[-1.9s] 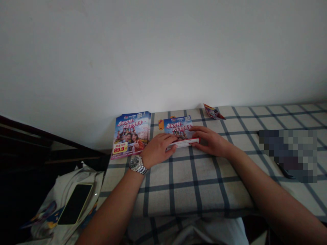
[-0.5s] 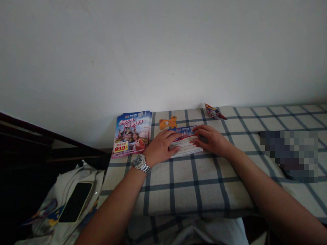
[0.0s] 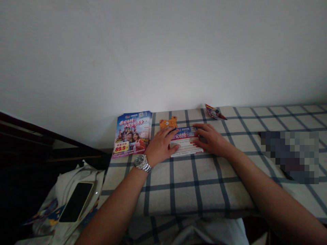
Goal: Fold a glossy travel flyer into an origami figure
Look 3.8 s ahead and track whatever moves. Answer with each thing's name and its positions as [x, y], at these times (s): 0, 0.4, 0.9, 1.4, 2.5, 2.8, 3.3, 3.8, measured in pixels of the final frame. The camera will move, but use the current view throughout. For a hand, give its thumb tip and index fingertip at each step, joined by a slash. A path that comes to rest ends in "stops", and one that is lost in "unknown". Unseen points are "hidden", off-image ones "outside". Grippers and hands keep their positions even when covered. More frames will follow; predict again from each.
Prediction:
left hand: [178, 146]/[180, 130] [178, 144]/[178, 129] [178, 145]/[178, 130] [176, 144]/[177, 132] [175, 143]/[176, 133] stops

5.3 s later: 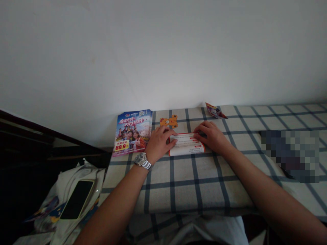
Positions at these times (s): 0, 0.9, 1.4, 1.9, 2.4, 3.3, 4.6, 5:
left hand: [175, 141]/[177, 136] [175, 141]/[177, 136] [176, 141]/[177, 136] [176, 141]/[177, 136] [178, 142]/[181, 141] [184, 152]/[181, 141] [187, 158]/[182, 140] [187, 157]/[182, 140]
right hand: [195, 135]/[195, 134] [195, 134]/[194, 135] [194, 142]/[190, 139] [193, 149]/[190, 141] [192, 149]/[190, 142] [191, 155]/[191, 143] stops

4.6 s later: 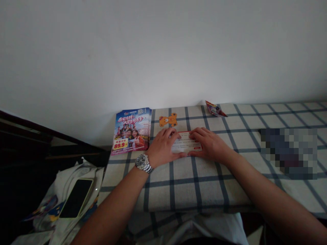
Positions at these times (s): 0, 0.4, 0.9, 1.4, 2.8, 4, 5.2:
glossy travel flyer sheet: [185, 144] [185, 144] [185, 144] [184, 144] [185, 144] [186, 138] [185, 135]
left hand: [187, 156]/[181, 138] [187, 156]/[181, 138] [187, 156]/[181, 138] [187, 156]/[181, 138] [186, 156]/[180, 138] [179, 142]/[180, 136] [176, 140]/[179, 134]
right hand: [189, 154]/[190, 141] [189, 154]/[190, 141] [188, 154]/[190, 140] [191, 154]/[190, 141] [201, 153]/[189, 139] [202, 138]/[195, 135] [198, 139]/[193, 138]

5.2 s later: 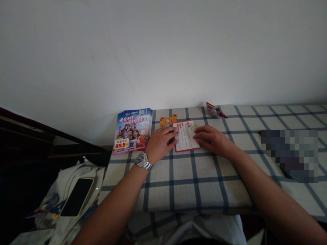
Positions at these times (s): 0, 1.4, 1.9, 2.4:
right hand: [198, 140]/[193, 139] [198, 140]/[192, 136] [198, 143]/[193, 135] [201, 150]/[193, 135]

